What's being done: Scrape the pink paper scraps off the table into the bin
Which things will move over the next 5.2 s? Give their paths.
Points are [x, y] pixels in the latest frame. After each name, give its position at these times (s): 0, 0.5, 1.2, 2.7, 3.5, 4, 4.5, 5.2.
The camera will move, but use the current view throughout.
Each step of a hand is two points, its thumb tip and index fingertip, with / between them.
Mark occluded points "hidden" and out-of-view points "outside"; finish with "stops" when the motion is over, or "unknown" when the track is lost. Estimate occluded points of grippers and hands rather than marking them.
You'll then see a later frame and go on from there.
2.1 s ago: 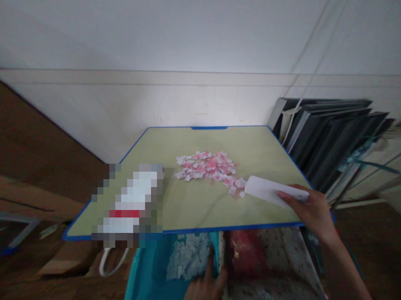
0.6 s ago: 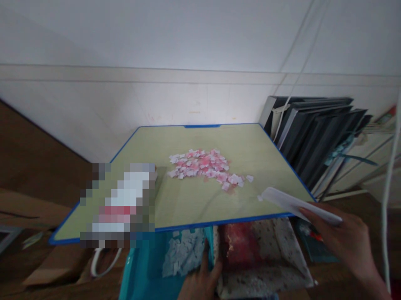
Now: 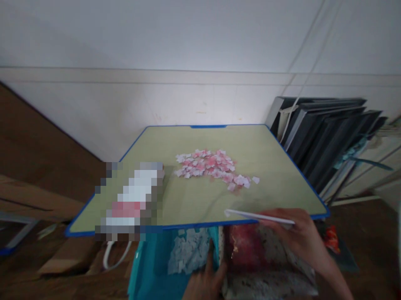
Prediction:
white plastic scraper: [258, 217] [217, 213] [280, 190] [266, 179] [267, 186] [270, 189] [266, 187] [264, 185]
left hand: [218, 299]/[225, 260] outside/[228, 254] outside/[227, 259] [218, 288]/[227, 259] [220, 285]/[228, 256] [220, 289]/[228, 255] [222, 293]/[228, 255] [218, 288]/[227, 256]
right hand: [263, 224]/[254, 222] [220, 216]/[215, 219] [286, 195]/[285, 192] [271, 183]/[267, 183] [270, 189]/[266, 189] [273, 191]/[270, 191] [272, 191]/[269, 191] [268, 189]/[263, 187]

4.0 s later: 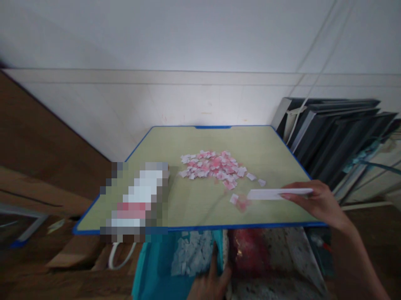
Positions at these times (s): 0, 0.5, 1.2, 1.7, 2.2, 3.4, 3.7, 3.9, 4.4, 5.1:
white plastic scraper: [277, 193] [273, 191] [271, 189] [254, 191] [254, 193] [261, 186] [257, 188] [258, 187] [255, 192] [232, 203]
right hand: [280, 195]/[277, 195] [279, 195]/[276, 195] [275, 193]/[270, 190] [259, 196]/[254, 195] [259, 193]/[256, 194] [266, 190]/[263, 189] [263, 191]/[259, 191] [262, 191]/[257, 191] [258, 195]/[255, 194] [238, 199]/[237, 201]

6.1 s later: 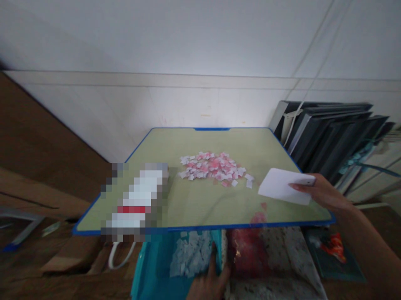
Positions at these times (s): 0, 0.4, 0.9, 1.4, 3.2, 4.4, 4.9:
white plastic scraper: [285, 186] [264, 183] [266, 204] [282, 224] [295, 201] [279, 198] [261, 195]
left hand: [225, 296]/[230, 260] outside/[230, 256] outside/[228, 259] outside/[229, 261] outside/[229, 260] outside/[230, 260] outside/[231, 256]
right hand: [293, 188]/[290, 186] [268, 184]/[268, 183] [272, 206]/[279, 208] [288, 227]/[282, 227] [303, 206]/[300, 203] [284, 205]/[279, 205] [266, 198]/[258, 197]

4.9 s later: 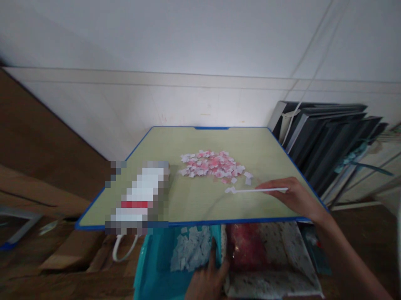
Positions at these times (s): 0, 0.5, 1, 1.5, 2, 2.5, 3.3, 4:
white plastic scraper: [260, 191] [209, 220] [222, 210] [251, 178] [256, 186] [253, 188] [250, 182] [250, 188]
right hand: [265, 194]/[257, 193] [223, 216]/[212, 217] [229, 210]/[221, 209] [258, 182]/[255, 183] [261, 187]/[261, 192] [258, 188]/[254, 189] [257, 186]/[254, 189] [256, 190]/[254, 195]

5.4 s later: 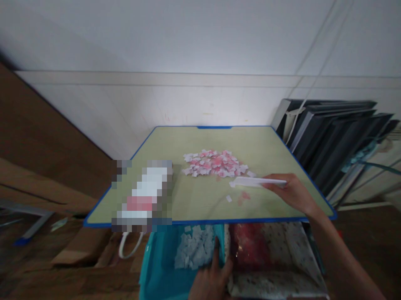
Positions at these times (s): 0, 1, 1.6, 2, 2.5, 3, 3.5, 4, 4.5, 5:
white plastic scraper: [258, 182] [229, 195] [225, 208] [215, 216] [291, 190] [254, 182] [265, 201] [290, 218] [290, 183] [301, 219]
left hand: outside/[233, 256] outside/[234, 251] outside/[235, 250] outside/[234, 249] outside/[233, 253] outside/[233, 252] outside/[234, 247] outside/[233, 250] outside/[233, 250] outside/[232, 255]
right hand: [262, 185]/[258, 187] [234, 198]/[230, 199] [230, 211]/[226, 215] [221, 216]/[216, 218] [297, 195]/[295, 192] [263, 185]/[265, 190] [272, 202]/[273, 205] [297, 219]/[287, 217] [296, 188]/[292, 187] [308, 223]/[297, 221]

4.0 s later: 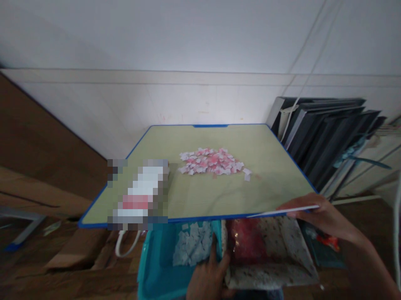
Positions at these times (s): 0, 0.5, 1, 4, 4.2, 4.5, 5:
white plastic scraper: [283, 212] [283, 178] [294, 212] [225, 165] [227, 172] [245, 182] [251, 191]
pile of pink and white paper scraps: [211, 162] [211, 162] [211, 162] [201, 166] [202, 168] [205, 168] [208, 167]
right hand: [289, 213]/[280, 212] [289, 183]/[285, 182] [300, 215]/[290, 214] [229, 164]/[230, 165] [233, 171]/[235, 173] [248, 185]/[250, 190] [255, 194]/[253, 197]

